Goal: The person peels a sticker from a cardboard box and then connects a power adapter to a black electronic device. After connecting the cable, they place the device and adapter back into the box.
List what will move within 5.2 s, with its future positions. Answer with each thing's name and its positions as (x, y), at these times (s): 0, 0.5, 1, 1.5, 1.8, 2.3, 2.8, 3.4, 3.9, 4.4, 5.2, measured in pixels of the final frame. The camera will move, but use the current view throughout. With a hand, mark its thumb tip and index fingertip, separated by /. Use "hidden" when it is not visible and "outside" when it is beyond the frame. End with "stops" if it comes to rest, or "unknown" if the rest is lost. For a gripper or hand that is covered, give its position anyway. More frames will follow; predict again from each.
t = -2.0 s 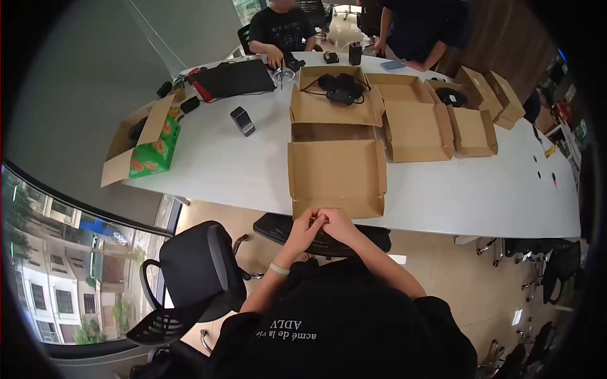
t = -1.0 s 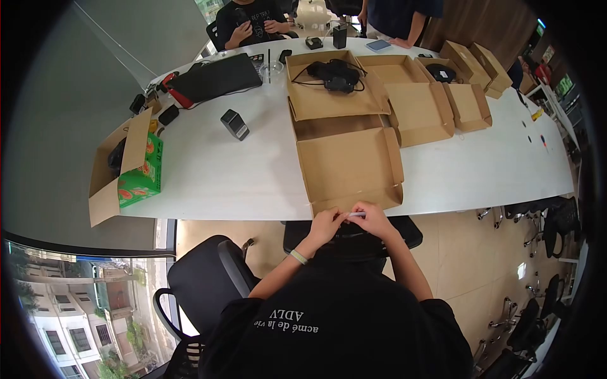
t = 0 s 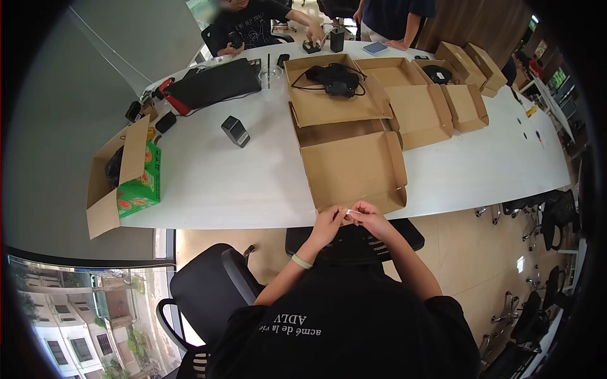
right hand: (352, 212)/(353, 213) (353, 212)/(354, 212) (353, 212)/(354, 211) (359, 204)/(358, 203) (358, 208)/(359, 208) (359, 207)/(360, 208) (362, 202)/(363, 202) (363, 201)/(363, 202) (362, 202)/(364, 203) (362, 203)/(364, 204) (361, 207)/(362, 207)

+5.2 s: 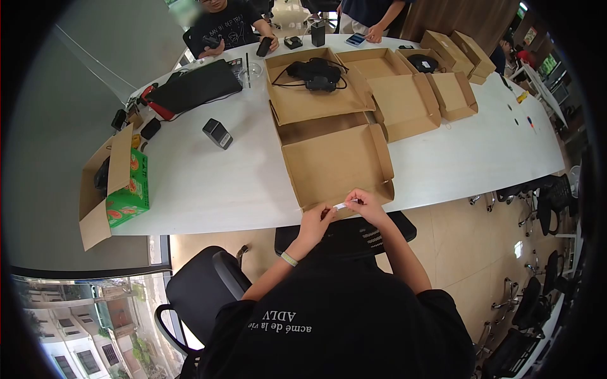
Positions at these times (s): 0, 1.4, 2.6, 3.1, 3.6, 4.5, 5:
small white sticker strip: (340, 206) (356, 204) (351, 201) (345, 210) (346, 220) (341, 217) (338, 215)
right hand: (345, 204)/(347, 203) (346, 207)/(346, 205) (353, 194)/(352, 196) (345, 203)/(342, 204) (411, 107)/(415, 95) (331, 204)/(326, 202) (331, 204)/(329, 205)

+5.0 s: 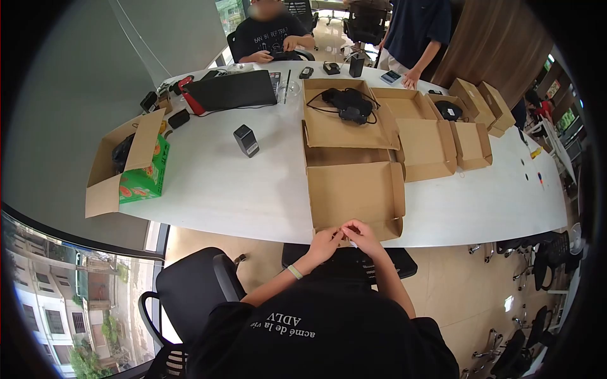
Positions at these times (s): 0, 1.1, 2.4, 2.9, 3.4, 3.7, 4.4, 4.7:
left hand: (342, 232)/(342, 237) (341, 233)/(340, 236) (341, 229)/(339, 232) (337, 224)/(338, 226) (335, 220)/(337, 223) (334, 219)/(334, 223) (333, 218)/(333, 223) (338, 222)/(339, 230)

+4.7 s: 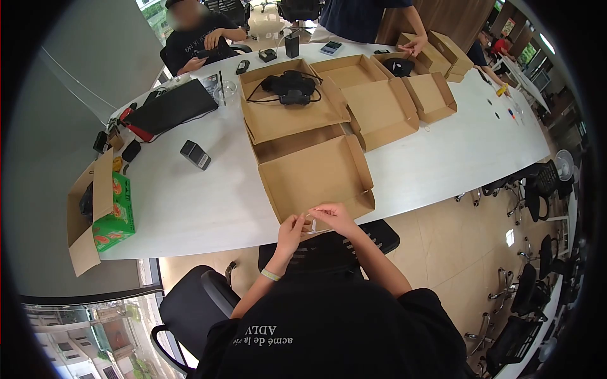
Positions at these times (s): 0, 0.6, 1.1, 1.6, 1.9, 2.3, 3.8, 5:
left hand: (302, 214)/(305, 221) (310, 222)/(313, 226) (314, 226)/(314, 231) (315, 227)/(314, 230) (316, 228)/(315, 231) (317, 229)/(315, 230) (319, 232)/(316, 231) (258, 195)/(242, 187)

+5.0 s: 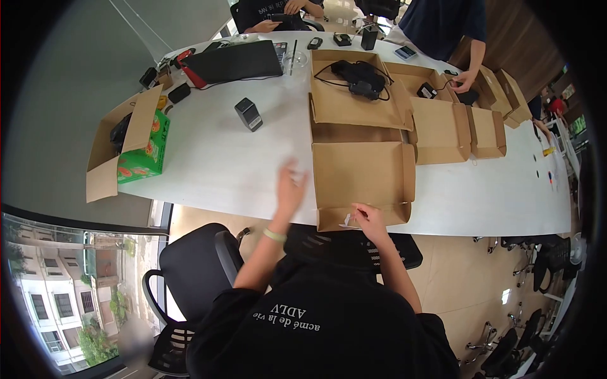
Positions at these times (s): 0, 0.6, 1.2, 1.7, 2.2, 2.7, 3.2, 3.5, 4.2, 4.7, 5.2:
black and grey rectangular power bank: (249, 115) (244, 108) (348, 127) (451, 133) (446, 137) (450, 154) (452, 173) (448, 177) (446, 182) (445, 182) (441, 183)
small black boxy device with short cable: (427, 92) (427, 92) (427, 92) (428, 91) (429, 93) (469, 94) (498, 158) (485, 168) (464, 163) stops
left hand: (307, 174)/(294, 161) (256, 101)/(235, 113) (341, 118)/(325, 114) (458, 146)/(445, 126) (453, 149)/(440, 132) (456, 163)/(441, 148) (457, 183)/(445, 166) (454, 186)/(442, 170) (450, 189)/(441, 172) stops
right hand: (356, 212)/(353, 206) (389, 208)/(386, 199) (451, 83)/(446, 80) (427, 75)/(427, 75) (437, 90)/(437, 91) (479, 83)/(477, 81) (515, 119)/(512, 117) (502, 144)/(498, 140) (463, 181)/(460, 179) (461, 179)/(460, 179) (458, 179)/(457, 181)

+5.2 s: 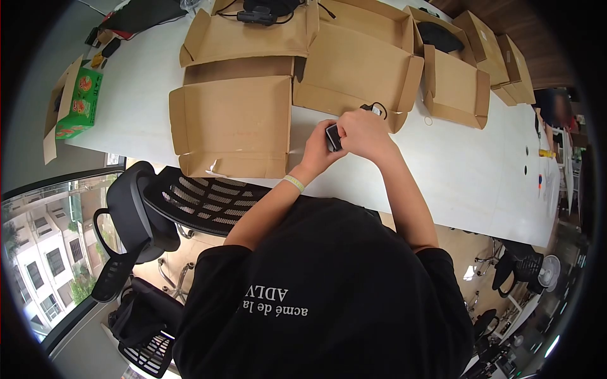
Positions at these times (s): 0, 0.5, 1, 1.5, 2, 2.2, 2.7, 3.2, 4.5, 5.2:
small black boxy device with short cable: (370, 111) (368, 114) (362, 116) (368, 120) (370, 131) (370, 132) (367, 135) (367, 136) (337, 157) (334, 169)
left hand: (348, 149)/(334, 123) (347, 148)/(332, 122) (351, 148)/(334, 122) (350, 142)/(331, 115) (350, 151)/(335, 122) (348, 143)/(336, 122) (347, 139)/(337, 124) (349, 151)/(343, 134) (349, 142)/(334, 116) (336, 141)/(332, 118)
right hand: (353, 137)/(351, 139) (340, 140)/(337, 131) (360, 123)/(373, 118) (366, 135)/(392, 114) (375, 126)/(368, 124) (385, 124)/(365, 123) (381, 126)/(361, 128) (384, 127)/(361, 129) (343, 143)/(343, 154) (336, 158)/(339, 168)

